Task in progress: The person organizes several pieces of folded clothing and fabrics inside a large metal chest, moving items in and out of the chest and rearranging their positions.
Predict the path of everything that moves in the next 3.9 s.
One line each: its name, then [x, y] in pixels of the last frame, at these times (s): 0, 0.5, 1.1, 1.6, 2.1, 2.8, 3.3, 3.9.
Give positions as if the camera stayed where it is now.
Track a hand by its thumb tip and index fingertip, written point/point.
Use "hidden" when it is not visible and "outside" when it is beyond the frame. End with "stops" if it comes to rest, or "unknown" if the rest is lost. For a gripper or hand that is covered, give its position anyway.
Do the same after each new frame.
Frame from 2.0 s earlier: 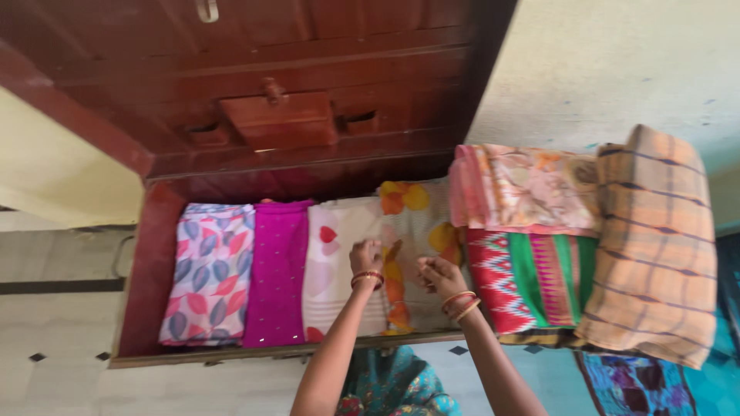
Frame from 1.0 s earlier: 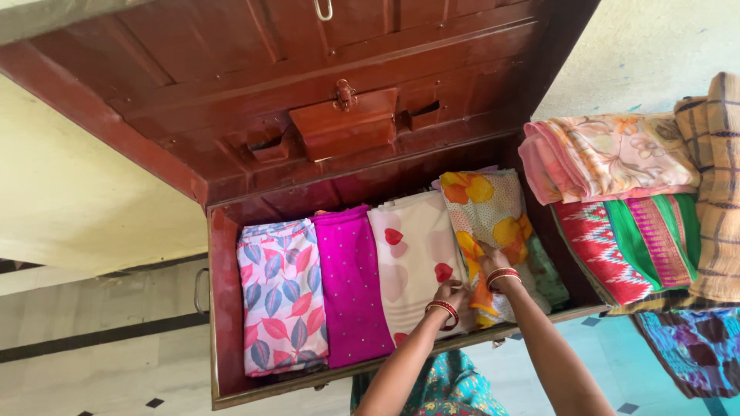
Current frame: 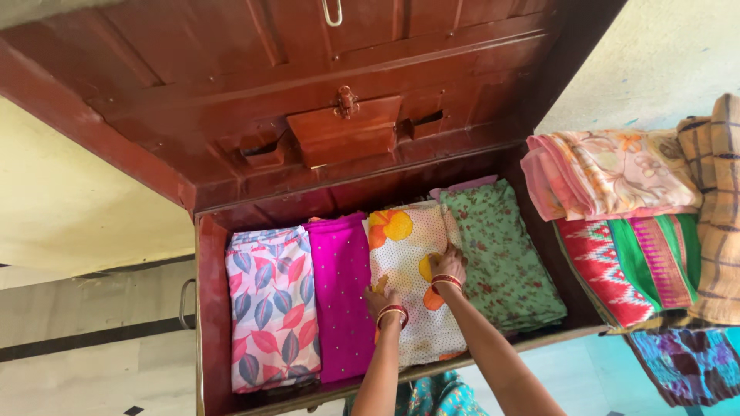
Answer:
white cloth with orange and yellow flowers: [414, 277] [420, 280] [419, 275] [466, 201] [659, 191] [665, 240] [652, 242] [658, 243]
left hand: [394, 287]/[364, 283] [407, 299]/[375, 289] [409, 293]/[377, 276] [416, 264]/[411, 259] [576, 231]/[589, 219] [613, 246]/[575, 226] [621, 255]/[571, 228] [648, 260]/[580, 226]
right hand: [430, 255]/[451, 242] [448, 248]/[464, 243] [437, 254]/[441, 255] [508, 216]/[493, 219] [726, 209]/[697, 203] outside outside outside

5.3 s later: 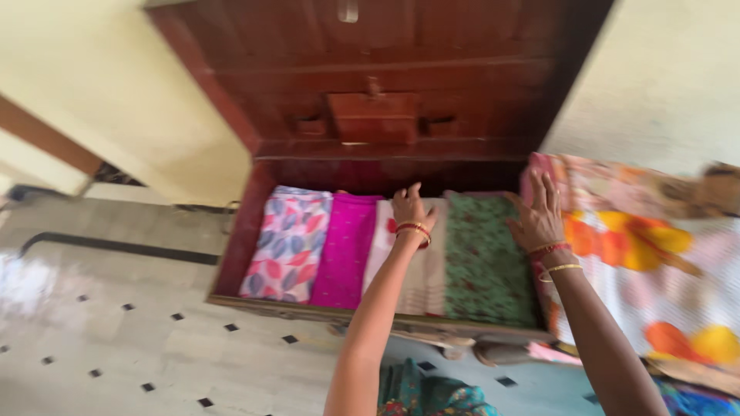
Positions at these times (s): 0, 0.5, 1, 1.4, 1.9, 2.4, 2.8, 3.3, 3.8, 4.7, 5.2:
pink and blue leaf-print cloth: [289, 245] [289, 245] [289, 245] [285, 239] [289, 242] [282, 244] [288, 239] [319, 190] [637, 203] [646, 192] [633, 195]
left hand: [436, 207]/[417, 184] [337, 265]/[315, 251] [323, 278]/[309, 265] [337, 286]/[329, 270] [341, 290]/[333, 268] [336, 284]/[325, 265] [331, 267]/[316, 253] [343, 211]/[312, 202] [521, 192]/[543, 177] [563, 219]/[584, 211] [458, 250]/[450, 214]
right hand: [509, 222]/[507, 193] [397, 258]/[392, 238] [331, 253]/[338, 239] [317, 246]/[315, 227] [315, 234]/[336, 237] [313, 245]/[321, 230] [320, 227]/[330, 232] [367, 200]/[368, 200] [730, 171]/[727, 159] [706, 225]/[720, 222] [567, 210]/[630, 179]

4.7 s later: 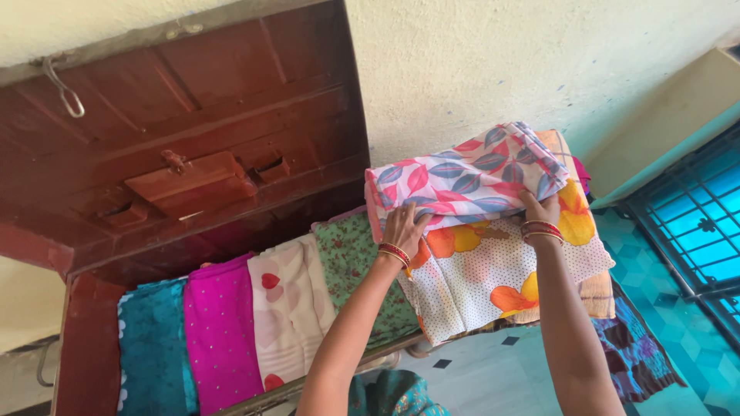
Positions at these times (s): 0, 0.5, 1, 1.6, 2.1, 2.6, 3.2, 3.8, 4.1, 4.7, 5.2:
pink and blue leaf-print cloth: [468, 179] [448, 184] stops
teal cloth: [155, 347] [155, 347] [155, 347] [178, 341] [164, 342] [151, 348] [85, 336] [156, 291] [332, 259] [533, 160] [533, 178]
left hand: [417, 225]/[430, 211] [341, 288]/[318, 256] [229, 344]/[186, 332] [201, 372]/[179, 378] [204, 365]/[192, 377] [203, 367]/[199, 375] [154, 316]/[164, 309] [194, 317]/[214, 276] [317, 296]/[333, 253] [552, 230]/[532, 233] [544, 258]/[520, 241]
right hand: [523, 189]/[532, 182] [413, 218]/[446, 177] [287, 320]/[280, 286] [252, 374]/[242, 348] [260, 368]/[244, 333] [258, 371]/[242, 337] [239, 308]/[224, 322] [341, 234]/[310, 213] [463, 233]/[448, 208] [562, 121]/[597, 80] [523, 187]/[536, 141]

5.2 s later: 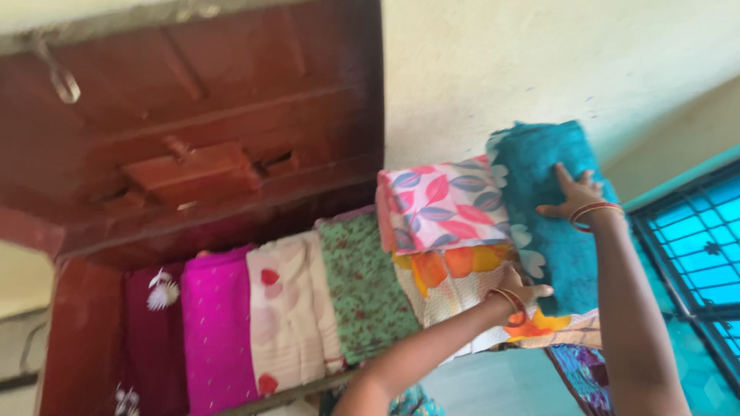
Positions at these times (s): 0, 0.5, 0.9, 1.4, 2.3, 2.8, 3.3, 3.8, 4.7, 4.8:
magenta dotted cloth: [220, 329] [220, 329] [220, 329] [236, 318] [239, 318] [212, 311] [291, 302] [349, 294] [451, 228] [450, 234]
left hand: [548, 292]/[524, 269] [278, 289]/[276, 287] [237, 325]/[224, 323] [244, 336]/[221, 336] [262, 340]/[241, 320] [201, 317]/[218, 310] [234, 308]/[258, 293] [306, 281]/[326, 278] [439, 273]/[433, 256] [443, 275]/[437, 261]
right hand: [537, 215]/[557, 167] [375, 270]/[373, 232] [292, 327]/[286, 294] [290, 341]/[280, 306] [290, 338]/[289, 309] [291, 297]/[290, 301] [315, 295]/[287, 296] [464, 266]/[402, 261] [497, 263]/[506, 220] [495, 266]/[504, 222]

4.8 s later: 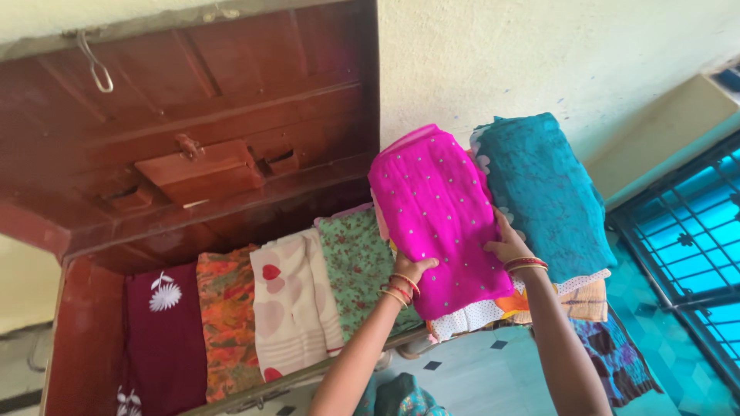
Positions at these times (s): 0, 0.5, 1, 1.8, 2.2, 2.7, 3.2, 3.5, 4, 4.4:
white cloth with red hearts: [295, 303] [295, 303] [295, 303] [300, 296] [306, 293] [311, 293] [306, 294] [306, 295] [308, 297] [301, 294]
left hand: [437, 261]/[430, 249] [399, 281]/[376, 257] [311, 317]/[300, 307] [306, 349]/[302, 336] [309, 349]/[306, 338] [311, 349]/[307, 336] [305, 348]/[302, 335] [301, 347]/[300, 335] [301, 338]/[301, 327] [315, 327]/[298, 304]
right hand: [484, 248]/[488, 206] [459, 233]/[471, 191] [338, 303]/[331, 275] [334, 297]/[336, 293] [351, 299]/[360, 275] [340, 296]/[362, 277] [324, 296]/[347, 272] [331, 284]/[339, 274] [328, 282]/[333, 277] [317, 284]/[325, 288]

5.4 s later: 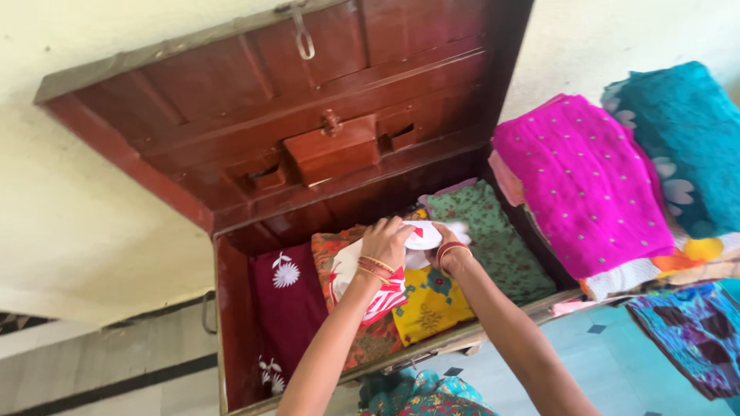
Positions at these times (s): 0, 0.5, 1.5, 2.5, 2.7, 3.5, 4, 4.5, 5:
white cloth with red hearts: [393, 257] [548, 141] [586, 137] [620, 128] stops
green floral cloth: [491, 240] [491, 240] [491, 240] [479, 241] [479, 240] [449, 232] [554, 170] [710, 124] [653, 188]
left hand: [402, 240]/[411, 231] [452, 192]/[457, 181] [555, 176]/[566, 169] [412, 284]/[407, 272] [423, 289]/[419, 278] [407, 250]/[421, 262] [481, 193]/[498, 183] [593, 151]/[594, 140] [605, 180]/[562, 155]
right hand: [436, 219]/[428, 225] [602, 126]/[592, 116] [678, 143]/[680, 140] [443, 250]/[458, 242] [454, 243]/[463, 235] [474, 207]/[459, 203] [609, 197]/[603, 144] outside [736, 168]/outside

